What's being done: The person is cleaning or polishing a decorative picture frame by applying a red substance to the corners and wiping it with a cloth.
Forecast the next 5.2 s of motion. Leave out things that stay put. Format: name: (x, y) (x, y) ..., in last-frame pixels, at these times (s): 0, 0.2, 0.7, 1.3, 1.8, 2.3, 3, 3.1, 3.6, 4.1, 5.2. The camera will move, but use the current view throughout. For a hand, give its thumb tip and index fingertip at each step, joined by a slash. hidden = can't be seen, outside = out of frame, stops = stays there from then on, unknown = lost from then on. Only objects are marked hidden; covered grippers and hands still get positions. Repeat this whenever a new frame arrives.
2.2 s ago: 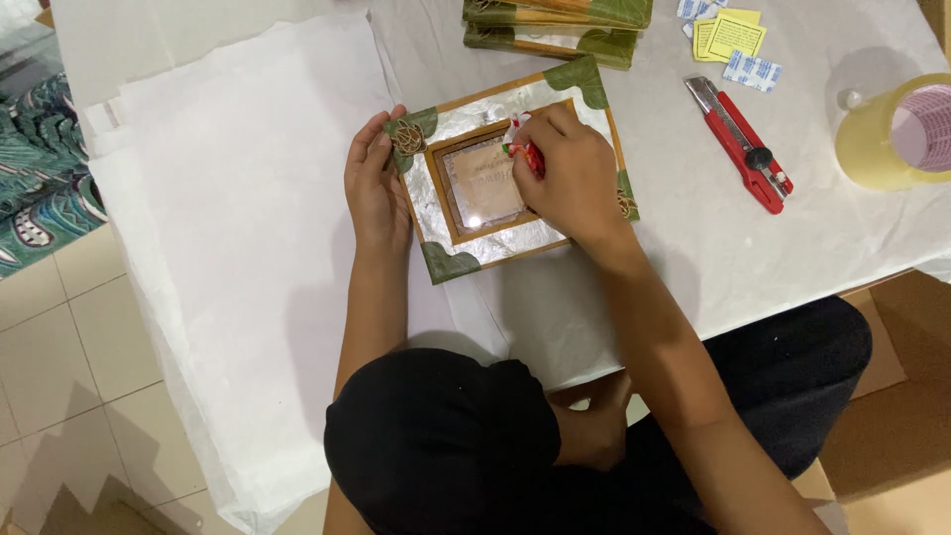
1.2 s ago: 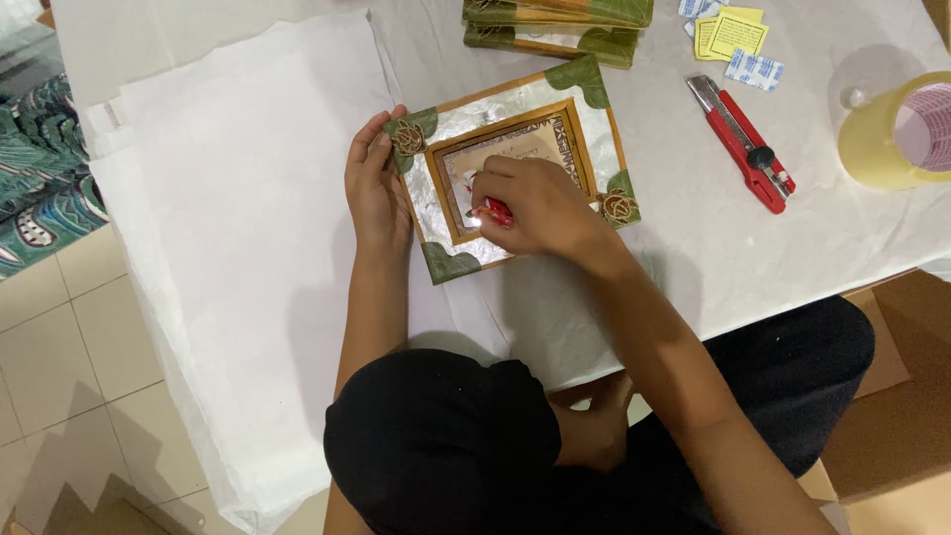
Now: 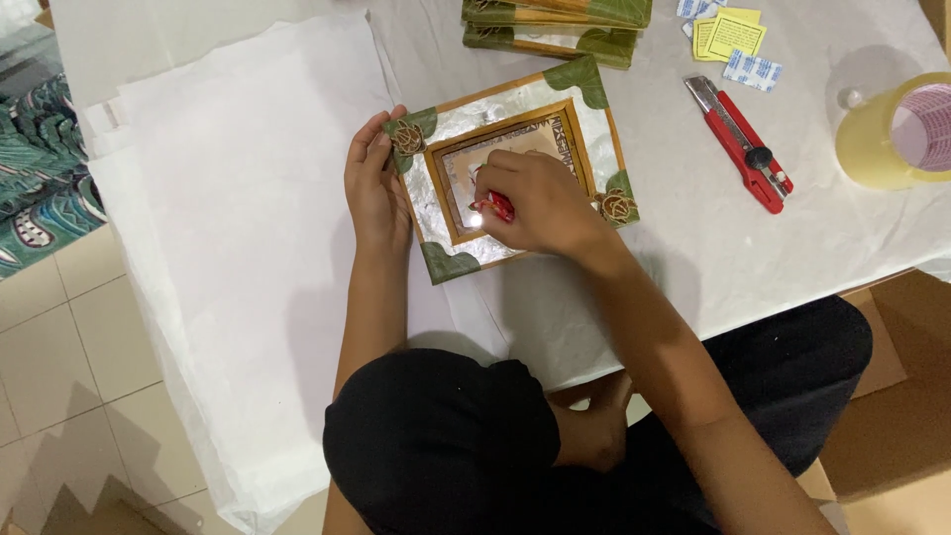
red and white patterned cloth: (492, 201) (495, 195) (522, 155) (507, 186) (521, 150) (532, 137) (505, 157) (520, 146) (508, 156) (493, 185) (504, 162)
right hand: (483, 211)/(485, 206) (487, 207)/(488, 201) (519, 170)/(523, 164) (497, 197)/(500, 191) (518, 159)/(512, 152) (539, 138)/(523, 129) (507, 160)/(498, 160) (518, 152)/(513, 146) (504, 163)/(500, 161) (486, 195)/(484, 194) (500, 170)/(495, 168)

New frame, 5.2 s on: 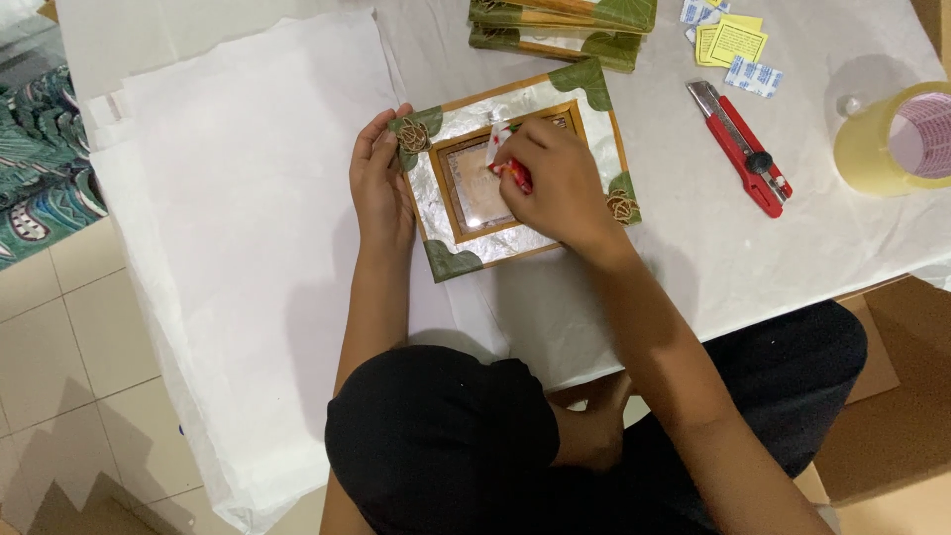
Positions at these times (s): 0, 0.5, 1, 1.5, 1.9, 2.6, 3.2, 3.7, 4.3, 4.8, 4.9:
red and white patterned cloth: (508, 162) (513, 157) (528, 143) (490, 180) (505, 157) (504, 163) (494, 190) (536, 147) (523, 171) (507, 204) (507, 205)
right hand: (505, 169)/(500, 168) (508, 165)/(503, 160) (523, 152)/(520, 146) (484, 192)/(479, 186) (501, 167)/(497, 160) (499, 172)/(496, 167) (486, 202)/(482, 195) (529, 153)/(529, 146) (515, 182)/(515, 174) (500, 215)/(499, 211) (499, 217)/(500, 212)

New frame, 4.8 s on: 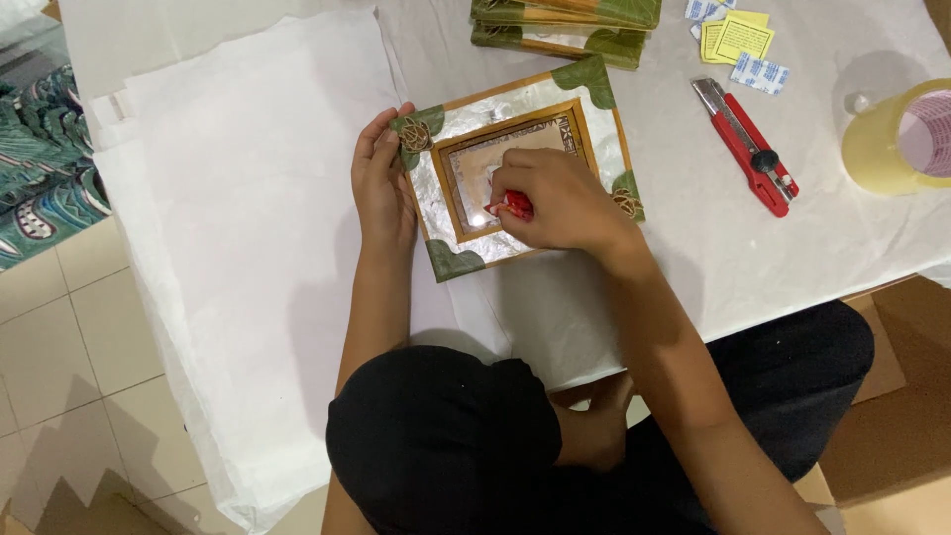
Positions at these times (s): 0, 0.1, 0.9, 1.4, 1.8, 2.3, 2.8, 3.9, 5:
silver picture frame with green corners: (517, 168) (517, 168) (516, 168) (518, 168) (528, 175) (530, 186) (532, 188) (548, 182) (530, 179)
red and white patterned cloth: (508, 201) (508, 202) (527, 182) (535, 165) (550, 148) (596, 112) (616, 101) (650, 92) (637, 100)
left hand: (396, 136)/(396, 111) (396, 136)/(396, 111) (396, 137)/(395, 111) (406, 140)/(395, 111) (406, 159)/(401, 130) (404, 174)/(399, 142) (405, 176)/(401, 142) (422, 159)/(432, 122) (426, 124)/(442, 117)
right hand: (501, 211)/(501, 207) (500, 214)/(501, 208) (516, 197)/(522, 194) (533, 179)/(531, 171) (550, 143)/(542, 139) (595, 117)/(583, 105) (614, 102)/(606, 93) (650, 93)/(650, 79) (631, 109)/(633, 90)

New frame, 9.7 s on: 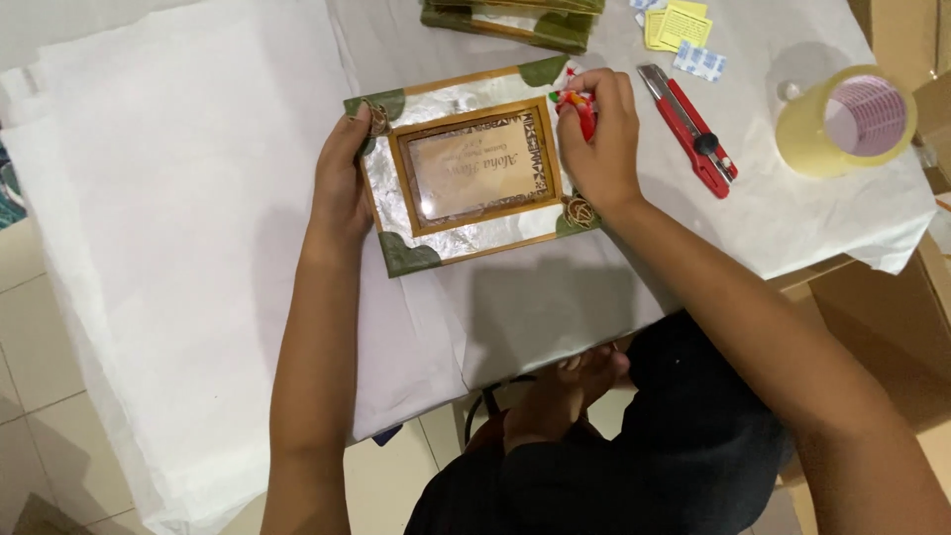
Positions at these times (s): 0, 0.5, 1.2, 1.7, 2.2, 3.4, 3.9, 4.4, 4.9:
red and white patterned cloth: (576, 104) (583, 107) (581, 116) (587, 130) (588, 144) (579, 165) (568, 175) (515, 201) (529, 197)
right hand: (575, 106)/(568, 91) (580, 107)/(574, 92) (568, 117)/(567, 101) (586, 145)/(572, 116) (600, 159)/(571, 137) (569, 190)/(572, 141) (560, 198)/(562, 147) (502, 229)/(501, 181) (508, 224)/(517, 171)

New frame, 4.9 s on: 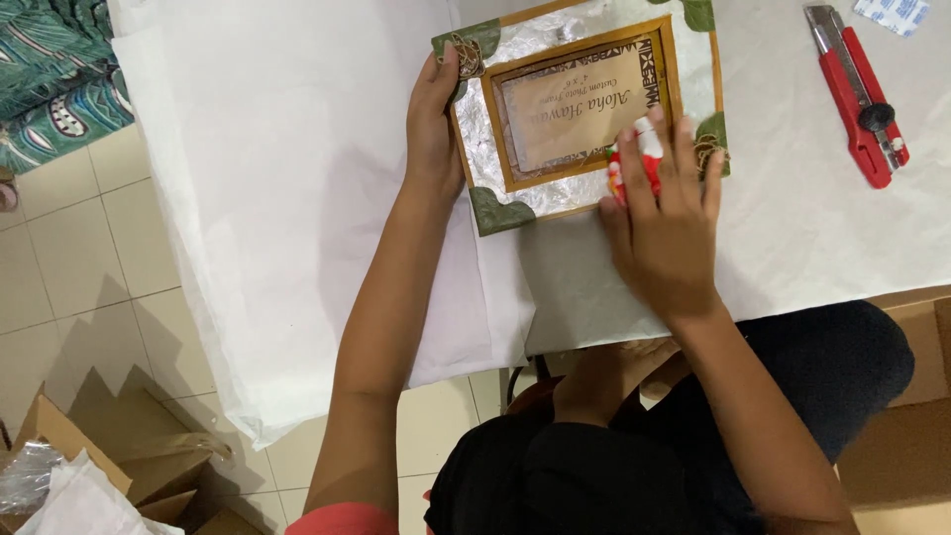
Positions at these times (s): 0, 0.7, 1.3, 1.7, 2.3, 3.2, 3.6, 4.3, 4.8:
red and white patterned cloth: (635, 162) (607, 174) (629, 164) (630, 165) (630, 164) (615, 173) (644, 162) (592, 193) (641, 162)
right hand: (604, 192)/(625, 130) (583, 207)/(589, 150) (604, 192)/(619, 134) (598, 196)/(618, 136) (602, 196)/(621, 136) (589, 208)/(601, 147) (610, 190)/(637, 130) (570, 225)/(573, 168) (615, 187)/(635, 128)

